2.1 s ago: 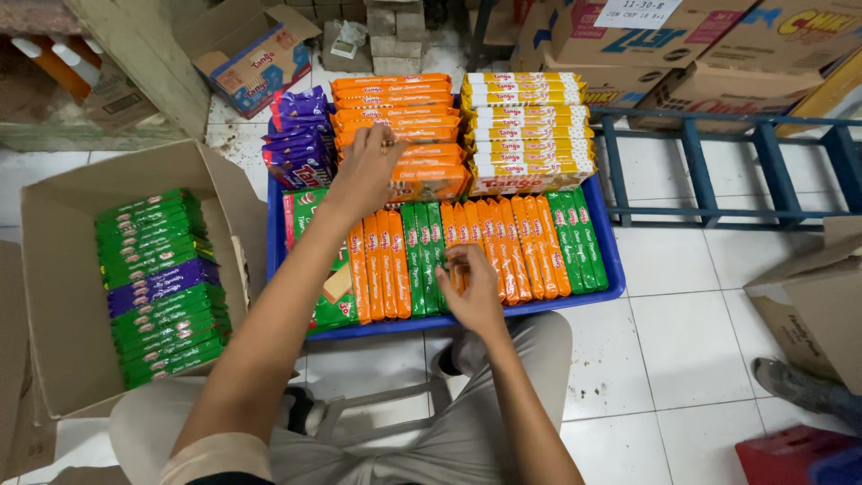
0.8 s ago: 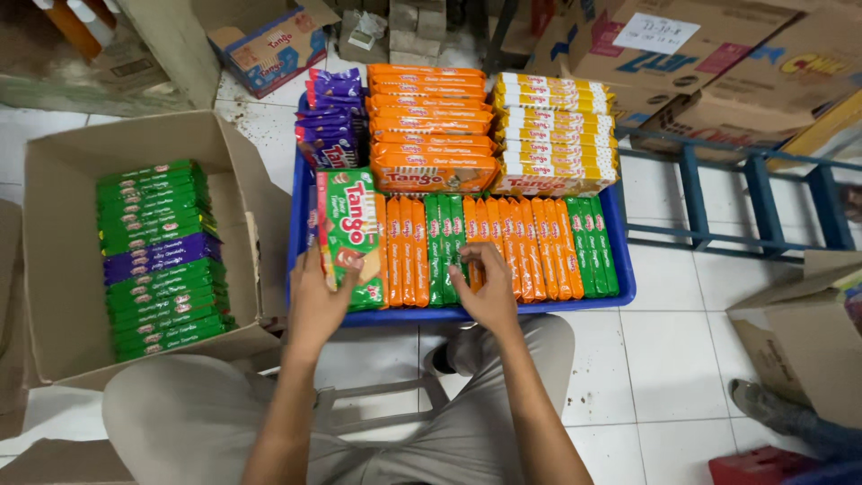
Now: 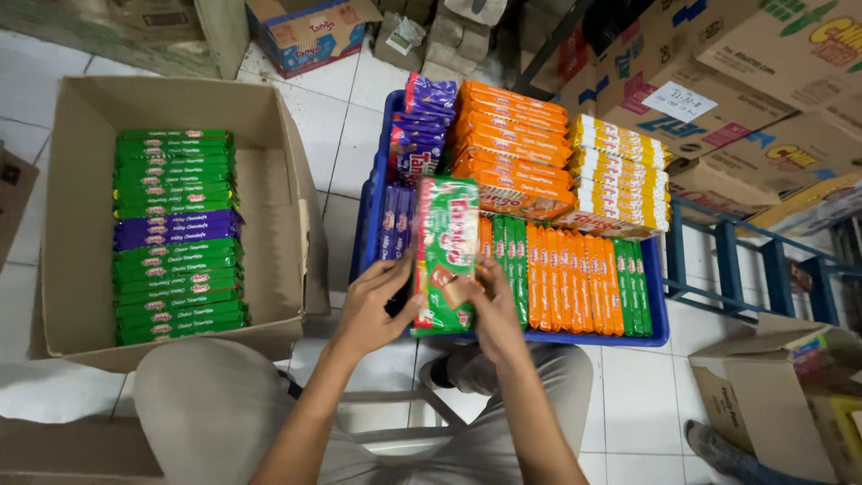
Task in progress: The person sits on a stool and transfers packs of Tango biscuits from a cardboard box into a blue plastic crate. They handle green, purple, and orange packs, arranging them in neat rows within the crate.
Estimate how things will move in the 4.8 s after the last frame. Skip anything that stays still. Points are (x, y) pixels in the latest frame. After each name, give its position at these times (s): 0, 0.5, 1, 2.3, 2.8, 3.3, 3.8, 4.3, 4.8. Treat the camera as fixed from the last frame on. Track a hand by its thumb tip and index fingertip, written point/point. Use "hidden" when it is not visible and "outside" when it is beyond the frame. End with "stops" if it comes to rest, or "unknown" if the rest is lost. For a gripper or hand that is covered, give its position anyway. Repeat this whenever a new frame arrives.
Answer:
bundle of green Tango packs: (446, 256) (566, 279) (661, 284) (661, 263) (659, 267) (656, 264) (664, 265) (662, 269) (649, 278)
left hand: (427, 305)/(419, 260) (436, 323)/(431, 282) (440, 318)/(433, 287) (632, 358)/(630, 329) (645, 354)/(630, 310) (595, 256)/(595, 233) (583, 276)/(583, 239) (562, 287)/(564, 250) (464, 305)/(470, 285)
right hand: (463, 287)/(474, 264) (575, 303)/(613, 264) (653, 306)/(690, 281) (647, 285)/(688, 267) (640, 295)/(686, 268) (635, 299)/(674, 262) (641, 294)/(686, 262) (635, 293)/(685, 261) (500, 321)/(531, 274)

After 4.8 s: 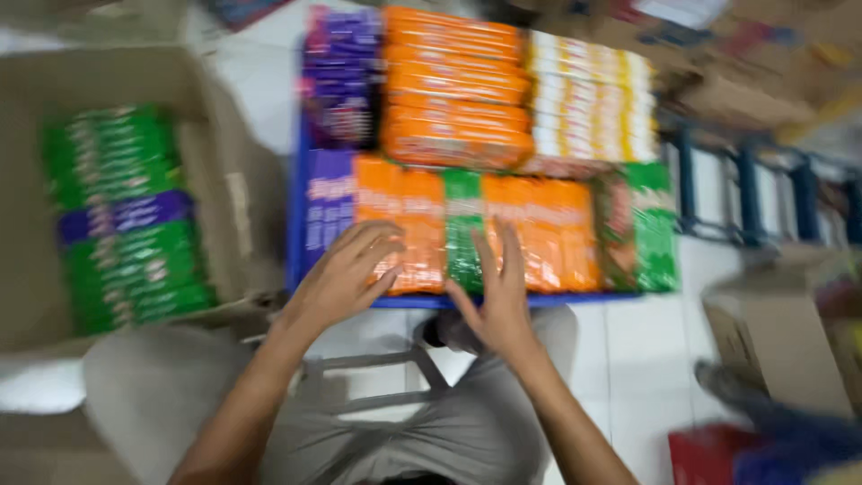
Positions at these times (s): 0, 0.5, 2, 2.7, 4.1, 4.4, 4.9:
bundle of green Tango packs: (146, 304) (146, 304) (146, 304) (142, 312) (371, 275) (449, 241) (509, 223)
left hand: (401, 279)/(406, 257) (237, 218)/(221, 192) (231, 276)/(232, 268) (189, 325)/(177, 306) (285, 372)/(345, 333) (327, 333)/(333, 262) (193, 274)/(170, 251)
right hand: (449, 292)/(476, 237) (381, 298)/(376, 246) (363, 301)/(380, 252) (368, 300)/(391, 251) (402, 290)/(371, 278) (436, 281)/(467, 238) (466, 254)/(503, 243)

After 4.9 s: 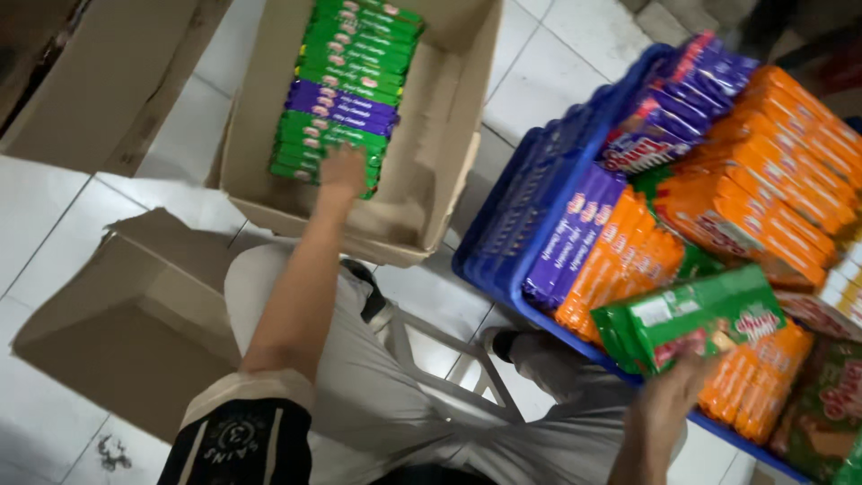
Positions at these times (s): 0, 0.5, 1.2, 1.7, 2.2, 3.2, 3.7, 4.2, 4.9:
bundle of green Tango packs: (690, 319) (689, 324) (716, 329) stops
bundle of green Tango packs: (321, 164) (320, 170) (373, 176) (429, 165) (458, 208) (640, 315) (629, 252) (615, 235) (610, 235)
left hand: (370, 191)/(364, 161) (366, 205)/(380, 189) (389, 196)/(393, 162) (380, 110)/(365, 76) (416, 137)/(427, 137) (422, 158)/(422, 158) (426, 154)/(414, 149) (418, 165)/(402, 154) (377, 172)/(363, 139)
right hand: (702, 361)/(723, 361) (734, 379)/(739, 359) (739, 395)/(739, 385) (480, 288)/(512, 232) (486, 286)/(493, 247) (647, 406)/(636, 364) (646, 342)/(638, 308) (622, 315)/(620, 287) (639, 388)/(654, 300)

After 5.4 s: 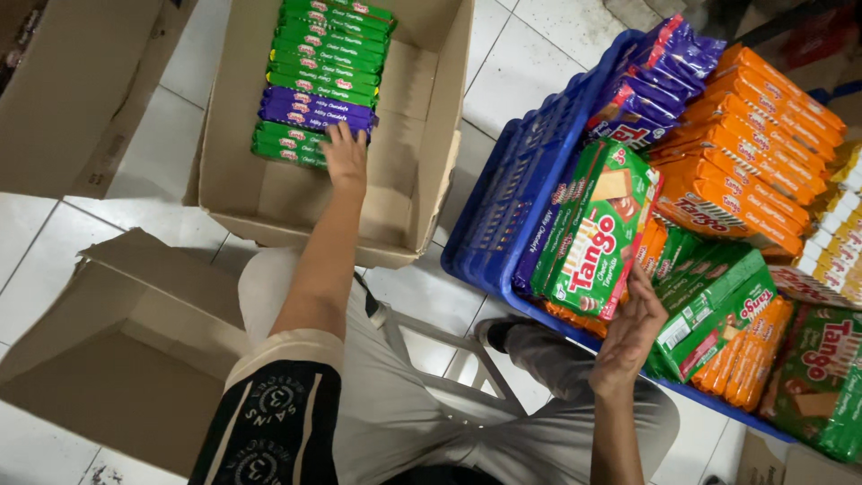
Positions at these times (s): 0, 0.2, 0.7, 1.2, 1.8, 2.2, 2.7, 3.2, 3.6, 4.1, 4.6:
bundle of green Tango packs: (304, 145) (306, 145) (392, 149) (554, 268) (672, 316) (688, 332) (670, 294) (711, 302) stops
bundle of purple Tango packs: (317, 112) (317, 112) (317, 112) (317, 112) (317, 112) (317, 112) (317, 112) (317, 112) (320, 124) (389, 107) (494, 181)
left hand: (355, 159)/(358, 144) (355, 160)/(358, 144) (397, 163)/(382, 130) (579, 246)/(542, 198) (640, 286)/(648, 260) (618, 301)/(640, 284) (448, 146)/(441, 154) (376, 174)/(371, 126) (362, 134)/(367, 120) (399, 138)/(365, 102) (469, 118)/(457, 68)
right hand: (642, 365)/(639, 291) (636, 362)/(634, 295) (641, 364)/(638, 304) (647, 419)/(679, 332) (677, 399)/(675, 339) (699, 397)/(695, 364) (642, 380)/(680, 329) (704, 434)/(736, 407) (686, 430)/(717, 414) (698, 447)/(717, 432) (630, 451)/(655, 381)

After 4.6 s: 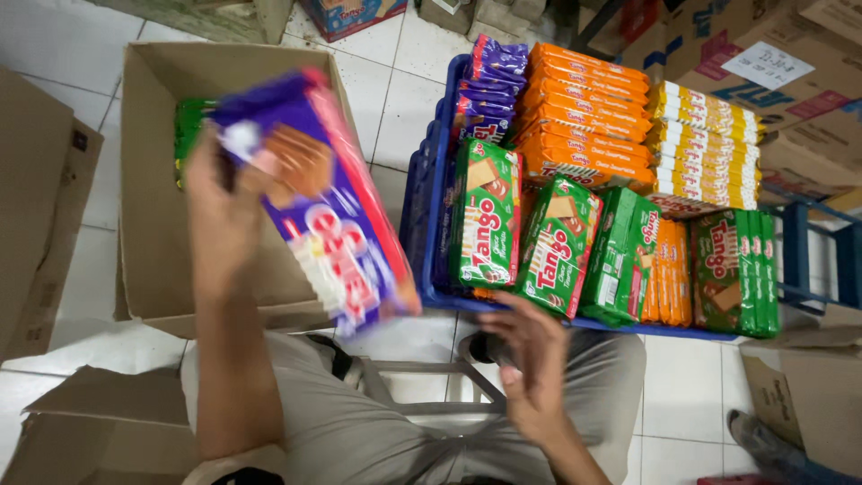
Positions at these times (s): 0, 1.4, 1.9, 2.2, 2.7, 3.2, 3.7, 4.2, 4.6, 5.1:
bundle of purple Tango packs: (318, 202) (494, 198) (512, 200) stops
green Tango packs with yellow ends: (221, 177) (221, 177) (223, 180) (228, 196) (262, 215) (250, 132) (511, 360) (614, 251) (580, 237) (585, 236)
left hand: (269, 161)/(261, 130) (289, 200)/(258, 204) (268, 199)/(256, 165) (262, 202)/(263, 183) (313, 229)/(284, 192) (184, 137)/(180, 117) (496, 301)/(502, 284) (359, 194)/(393, 203) (308, 176)/(308, 187) (284, 194)/(249, 184)
right hand: (511, 378)/(522, 316) (537, 254)/(578, 208) (610, 278)/(618, 253) (646, 298)/(650, 270) (631, 333)/(625, 305) (604, 381)/(592, 354) (506, 432)/(542, 335) (630, 293)/(644, 268) (612, 262)/(620, 258) (690, 269)/(675, 248)

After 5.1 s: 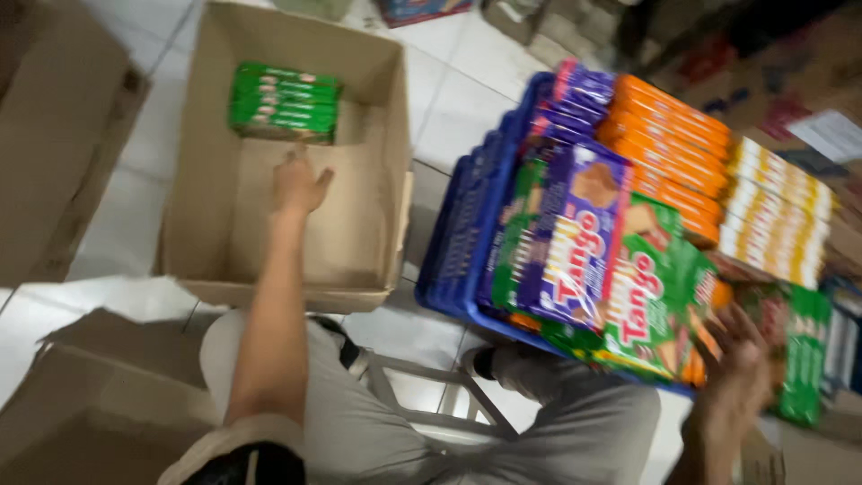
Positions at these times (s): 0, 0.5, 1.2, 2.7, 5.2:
bundle of green Tango packs: (283, 113) (283, 113) (294, 136) (727, 451) (700, 314)
bundle of green Tango packs: (287, 82) (287, 82) (287, 82) (287, 82) (388, 99)
left hand: (339, 173)/(307, 155) (334, 157)/(320, 121) (333, 154)/(332, 133) (709, 411)/(662, 310) (395, 122)/(361, 89)
right hand: (755, 350)/(736, 322) (698, 363)/(723, 376) (762, 402)/(741, 383) outside/(725, 409) (677, 348)/(704, 357)

